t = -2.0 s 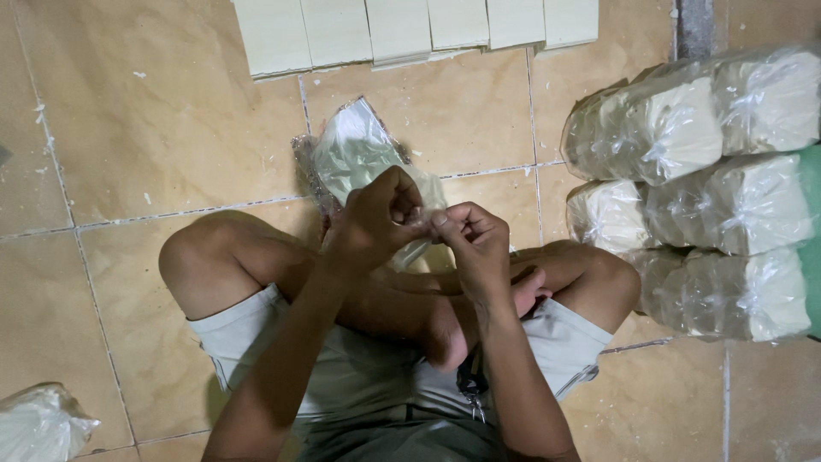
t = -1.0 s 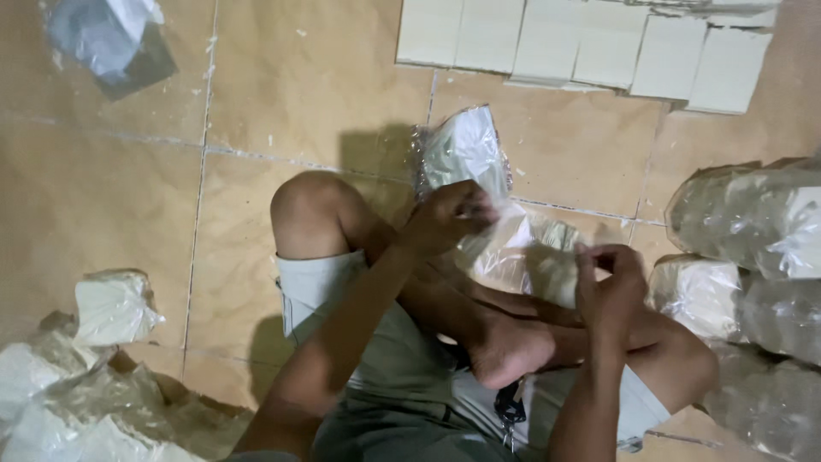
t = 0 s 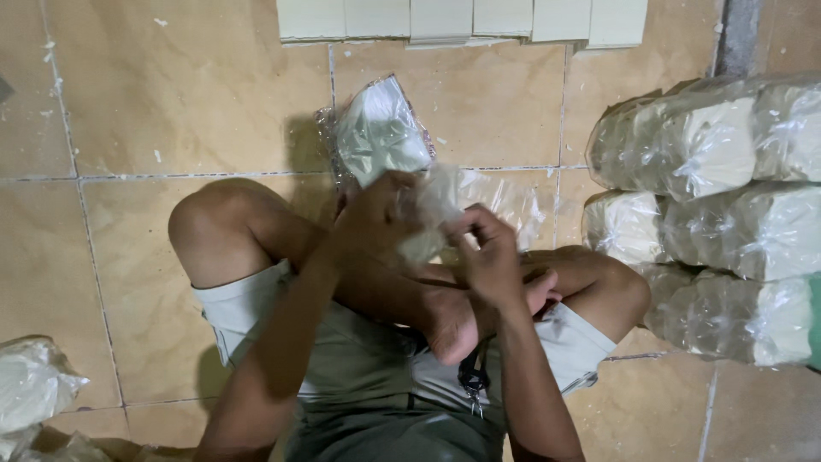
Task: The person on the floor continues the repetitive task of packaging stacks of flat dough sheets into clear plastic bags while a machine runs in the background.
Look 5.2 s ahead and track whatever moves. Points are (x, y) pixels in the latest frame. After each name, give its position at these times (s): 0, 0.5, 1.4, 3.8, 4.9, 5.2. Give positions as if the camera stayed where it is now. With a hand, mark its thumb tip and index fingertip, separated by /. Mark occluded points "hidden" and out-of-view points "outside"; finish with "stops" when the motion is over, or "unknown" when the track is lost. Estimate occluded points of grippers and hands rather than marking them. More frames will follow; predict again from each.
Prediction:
clear plastic bag: (434, 216) (458, 193) (463, 195) (512, 200) (438, 194) (467, 211)
stack of pale dough sheets: hidden hidden outside (694, 346) (465, 229) (474, 225)
left hand: (413, 214)/(409, 191) (415, 187)/(422, 196) outside (478, 237)/(478, 177) (419, 221)/(413, 212) (432, 226)/(432, 234)
right hand: (447, 231)/(454, 240) (478, 237)/(501, 200) (487, 222)/(480, 204) (703, 386)/(708, 317) (474, 223)/(456, 231) (481, 233)/(482, 226)

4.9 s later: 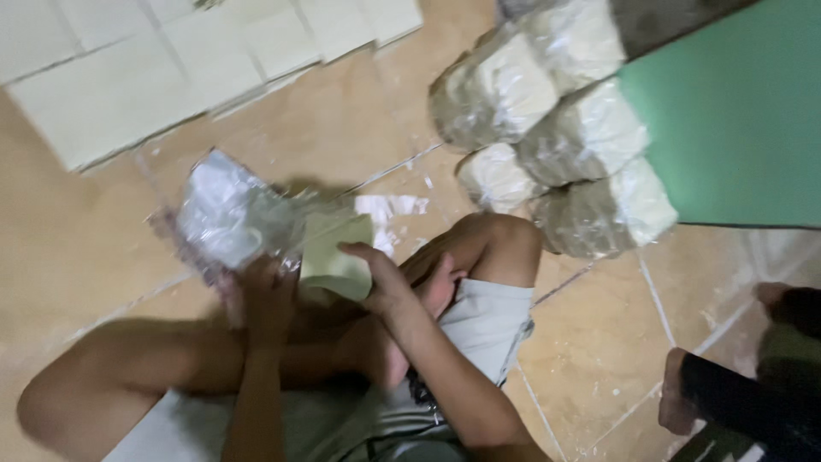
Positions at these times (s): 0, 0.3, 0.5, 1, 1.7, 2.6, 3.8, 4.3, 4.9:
clear plastic bag: (293, 237) (316, 242) (323, 241) (331, 226) (342, 218) (325, 214) (314, 191) (315, 185) (318, 183)
stack of pale dough sheets: (336, 254) (339, 248) (344, 243) (329, 223) (342, 208) (319, 202) (313, 183) (315, 178) (317, 177)
left hand: (286, 271)/(277, 266) (286, 273)/(296, 279) (321, 282)/(307, 269) (378, 253)/(370, 221) (351, 286)/(328, 291) (339, 282)/(347, 293) (318, 243)/(326, 247) (314, 221)/(322, 218) (317, 236)/(314, 237)
right hand: (335, 247)/(334, 259) (346, 253)/(351, 243) (348, 245)/(366, 233) (345, 251)/(376, 251) (397, 233)/(384, 228) (387, 207)/(392, 203) (326, 220)/(320, 220) (325, 228)/(325, 219) (327, 210)/(336, 207)

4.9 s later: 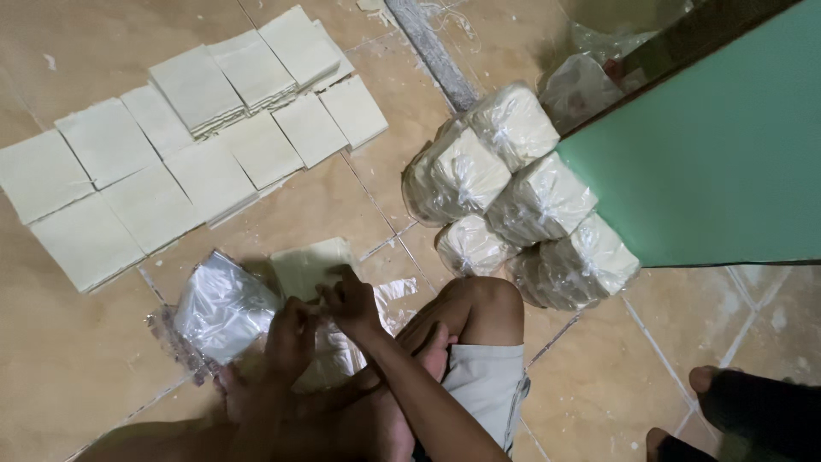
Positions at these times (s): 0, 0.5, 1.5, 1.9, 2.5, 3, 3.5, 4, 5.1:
left hand: (315, 323)/(312, 324) (318, 322)/(318, 325) (275, 330)/(268, 332) (310, 347)/(307, 341) (297, 323)/(301, 326) (307, 322)/(301, 327) (311, 323)/(311, 324) (303, 320)/(303, 318) (288, 300)/(284, 297)
right hand: (323, 298)/(331, 293) (331, 321)/(336, 325) (344, 322)/(349, 319) (307, 345)/(305, 330) (312, 312)/(302, 314) (318, 322)/(328, 279) (321, 314)/(322, 320) (302, 321)/(311, 319) (326, 274)/(352, 267)

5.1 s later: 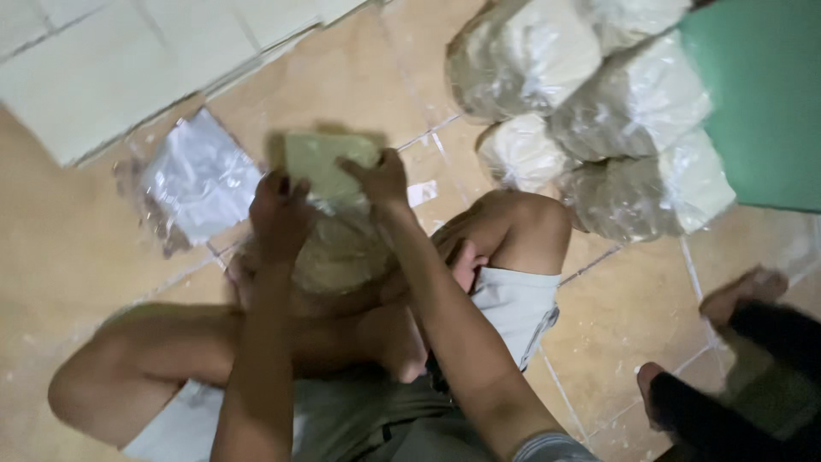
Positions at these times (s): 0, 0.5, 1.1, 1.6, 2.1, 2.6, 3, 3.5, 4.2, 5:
clear plastic bag: (331, 167) (432, 159) (547, 150) (525, 151) stops
clear plastic bag: (344, 250) (344, 250) (344, 250) (344, 250) (347, 202) (340, 236) (342, 251) (367, 254) (376, 220) (363, 223)
stack of pale dough sheets: (331, 167) (432, 159) (547, 150) (525, 151) stops
left hand: (301, 190)/(295, 187) (430, 148)/(403, 126) (538, 128)/(498, 114) (372, 224)/(346, 181) (318, 212)/(302, 206) (303, 269)/(246, 261) (307, 256)/(304, 228) (323, 274)/(326, 250) (355, 253)/(333, 244) (356, 272)/(332, 266)
right hand: (345, 165)/(376, 159) (461, 175)/(479, 154) (555, 166)/(586, 167) (523, 179)/(583, 161) (356, 234)/(360, 240) (310, 254)/(320, 258) (341, 273)/(353, 285) (356, 262)/(353, 274) (385, 245)/(388, 244) (362, 258)/(362, 271)

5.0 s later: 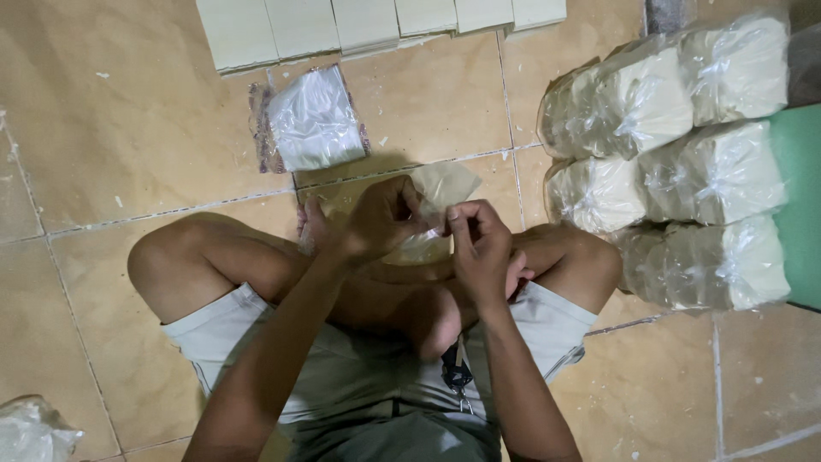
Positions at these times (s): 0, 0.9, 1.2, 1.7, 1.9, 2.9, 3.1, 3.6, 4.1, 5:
clear plastic bag: (434, 208) (415, 218) (390, 202) (445, 216) (427, 227) (413, 228) (412, 229) (412, 229) (412, 229) (358, 189)
stack of pale dough sheets: hidden hidden hidden outside outside outside outside (507, 155) (533, 197) (415, 215)
left hand: (434, 231)/(416, 219) (375, 196)/(371, 188) (335, 147)/(338, 141) (428, 210)/(434, 206) (411, 142)/(402, 121) outside outside (517, 159)/(497, 121) (427, 258)/(363, 229) (347, 174)/(333, 174)
right hand: (453, 213)/(447, 226) (450, 225)/(449, 236) (458, 233)/(452, 239) (477, 221)/(482, 188) (467, 214)/(458, 194) (462, 203)/(447, 178) (454, 215)/(451, 174) (519, 151)/(502, 149) (538, 216)/(526, 189) (424, 211)/(424, 201)

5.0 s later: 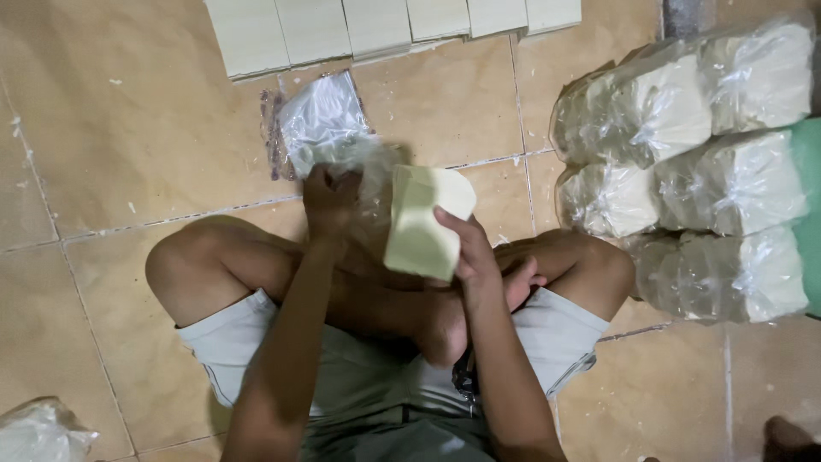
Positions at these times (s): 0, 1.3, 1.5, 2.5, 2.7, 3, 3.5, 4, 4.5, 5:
clear plastic bag: (369, 193) (385, 178) (391, 179) (413, 213) (407, 210) (405, 195) (434, 171) (440, 152) (441, 156) (446, 192)
stack of pale dough sheets: (427, 221) (402, 188) (399, 191) (414, 210) (409, 207) (404, 189) (429, 160) (439, 141) (443, 147) (453, 186)
left hand: (359, 179)/(345, 178) (334, 198)/(327, 201) (338, 177)/(336, 195) (469, 175)/(437, 164) (455, 171)/(440, 166) (508, 231)/(485, 196) (429, 236)/(427, 236) (428, 166)/(397, 150) (432, 213)/(387, 178) (417, 247)/(427, 251)
right hand: (437, 217)/(436, 205) (405, 196)/(443, 172) (401, 202)/(444, 170) (434, 192)/(421, 173) (411, 213)/(417, 190) (412, 223)/(420, 206) (427, 214)/(438, 192) (447, 204)/(452, 194) (500, 187)/(509, 182) (513, 204)/(511, 222)

